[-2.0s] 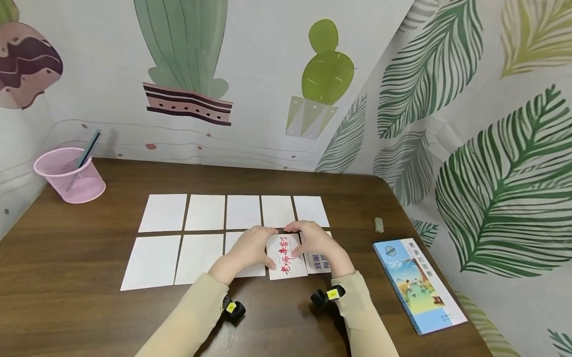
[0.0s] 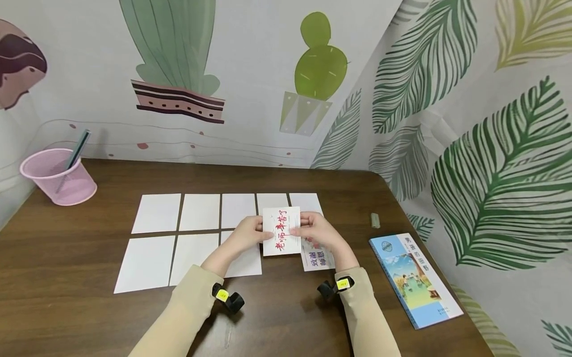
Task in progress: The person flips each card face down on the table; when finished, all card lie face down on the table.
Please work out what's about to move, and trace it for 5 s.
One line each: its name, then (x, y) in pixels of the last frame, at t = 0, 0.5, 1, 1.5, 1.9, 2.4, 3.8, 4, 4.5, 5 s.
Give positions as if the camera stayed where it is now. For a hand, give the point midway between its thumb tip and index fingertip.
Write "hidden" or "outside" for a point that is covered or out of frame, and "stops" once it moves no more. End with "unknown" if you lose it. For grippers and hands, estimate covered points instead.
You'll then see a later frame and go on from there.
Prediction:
white card with red Chinese lettering: (282, 231) (281, 224) (279, 218) (273, 219) (272, 218) (279, 224) (280, 247) stops
left hand: (274, 232) (268, 222) (279, 217) (277, 213) (267, 219) (265, 225) (268, 237) (268, 237) (270, 235) (287, 241)
right hand: (289, 228) (288, 226) (284, 220) (272, 223) (276, 223) (296, 211) (293, 233) (293, 233) (298, 231) (317, 228)

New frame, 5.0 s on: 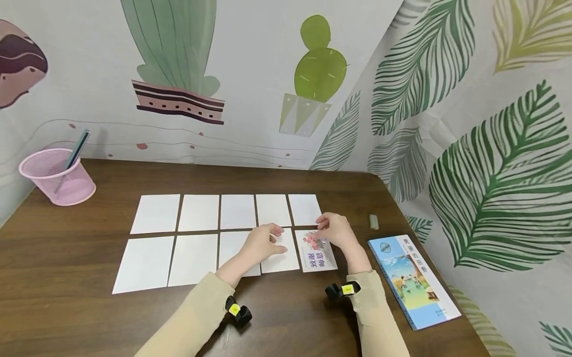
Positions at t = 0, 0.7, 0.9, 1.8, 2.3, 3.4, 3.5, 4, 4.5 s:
card with purple lettering and flowers: (316, 250) (316, 251) (316, 251) (318, 252) (319, 251) (319, 236) (318, 231) (311, 221) (308, 222)
left hand: (286, 242) (307, 250) (308, 251) (309, 250) (307, 250) (317, 235) (317, 230) (316, 217) (314, 219)
right hand: (316, 230) (321, 239) (322, 241) (321, 241) (322, 234) (324, 231) (323, 227) (311, 213) (307, 214)

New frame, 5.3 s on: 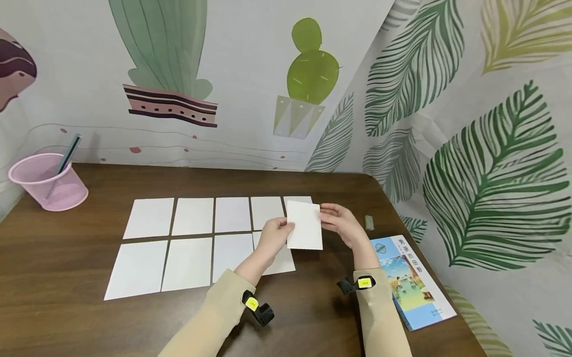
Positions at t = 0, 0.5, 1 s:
card with purple lettering and flowers: (304, 225) (312, 238) (313, 246)
left hand: (295, 224) (298, 235) (294, 237)
right hand: (322, 210) (323, 225) (322, 232)

